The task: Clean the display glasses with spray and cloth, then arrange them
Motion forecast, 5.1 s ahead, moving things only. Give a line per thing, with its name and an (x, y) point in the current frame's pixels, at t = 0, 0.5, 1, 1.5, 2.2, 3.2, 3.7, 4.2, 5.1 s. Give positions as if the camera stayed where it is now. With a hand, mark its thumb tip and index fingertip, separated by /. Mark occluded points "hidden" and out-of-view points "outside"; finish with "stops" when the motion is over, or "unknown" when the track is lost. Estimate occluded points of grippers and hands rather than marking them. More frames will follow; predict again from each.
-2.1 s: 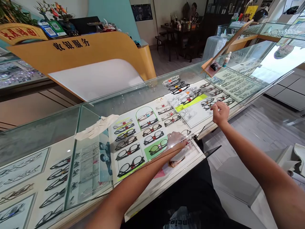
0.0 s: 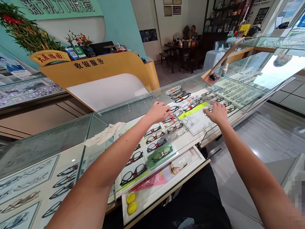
left hand: (172, 111)/(169, 114) (175, 117)/(170, 114) (174, 115)/(171, 113) (167, 120)/(166, 126) (140, 176)/(140, 161) (162, 164)/(157, 144) (160, 160)/(159, 143) (160, 160)/(163, 144) (160, 159)/(165, 146)
right hand: (204, 109)/(211, 104) (204, 109)/(211, 104) (204, 108)/(211, 103) (209, 107)/(212, 106) (194, 115)/(195, 118) (162, 139)/(160, 134) (177, 128)/(177, 123) (176, 131)/(174, 125) (175, 130)/(175, 126)

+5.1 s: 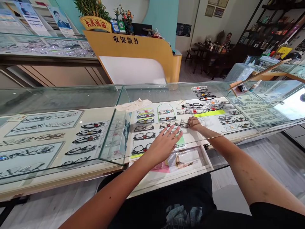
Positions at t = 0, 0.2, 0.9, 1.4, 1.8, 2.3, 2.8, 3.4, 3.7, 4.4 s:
clear-framed glasses: (186, 124) (186, 123) (162, 155) (166, 123) (183, 94) (185, 93) (185, 92) (186, 95) stops
left hand: (176, 143)/(182, 134) (175, 143)/(182, 134) (133, 115)/(138, 117) (143, 116)/(139, 126) stops
right hand: (186, 126)/(187, 122) (187, 124)/(188, 120) (168, 153)/(168, 153) (177, 126)/(177, 127) (186, 98)/(186, 97) (188, 101)/(188, 99) (189, 102)/(190, 100) (190, 94)/(187, 93) (186, 95)/(187, 95) (143, 170)/(150, 171)

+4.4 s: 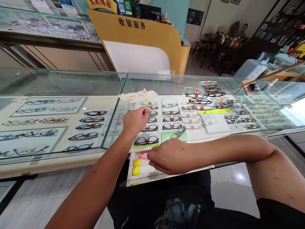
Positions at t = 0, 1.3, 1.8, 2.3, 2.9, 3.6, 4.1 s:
thin-framed glasses with red tag: (190, 107) hidden hidden (175, 106) (164, 162) (190, 82) (189, 84)

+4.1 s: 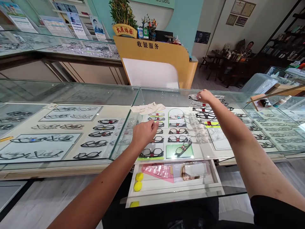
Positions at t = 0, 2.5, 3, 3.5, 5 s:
bunch of dark round-framed glasses: (181, 144) (184, 140) (185, 140) (210, 176) (191, 120)
left hand: (157, 122)/(152, 131) (180, 144)/(178, 144) (180, 142)/(180, 144) (198, 178)/(200, 184) (186, 123)/(184, 123)
right hand: (197, 98)/(197, 98) (255, 120)/(254, 120) (255, 120)/(255, 120) unknown

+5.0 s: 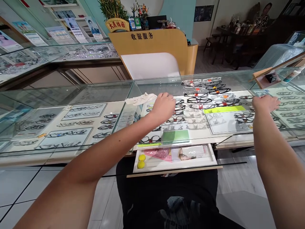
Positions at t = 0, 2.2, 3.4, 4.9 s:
bunch of dark glasses with red tags: (176, 116) (185, 127) (172, 92) (169, 94)
left hand: (174, 108)/(173, 109) (180, 132)/(184, 127) (168, 98)/(170, 97) (119, 112)/(119, 111)

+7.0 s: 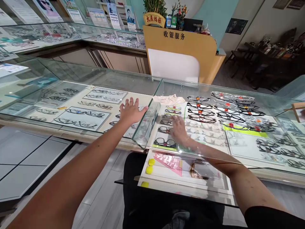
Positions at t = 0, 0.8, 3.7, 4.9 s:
left hand: (147, 106)/(137, 99) (147, 105)/(137, 98) (211, 121)/(204, 127) (172, 94)/(169, 96)
right hand: (167, 131)/(166, 122) (183, 130)/(176, 128) (180, 135)/(184, 138) (180, 138)/(183, 140)

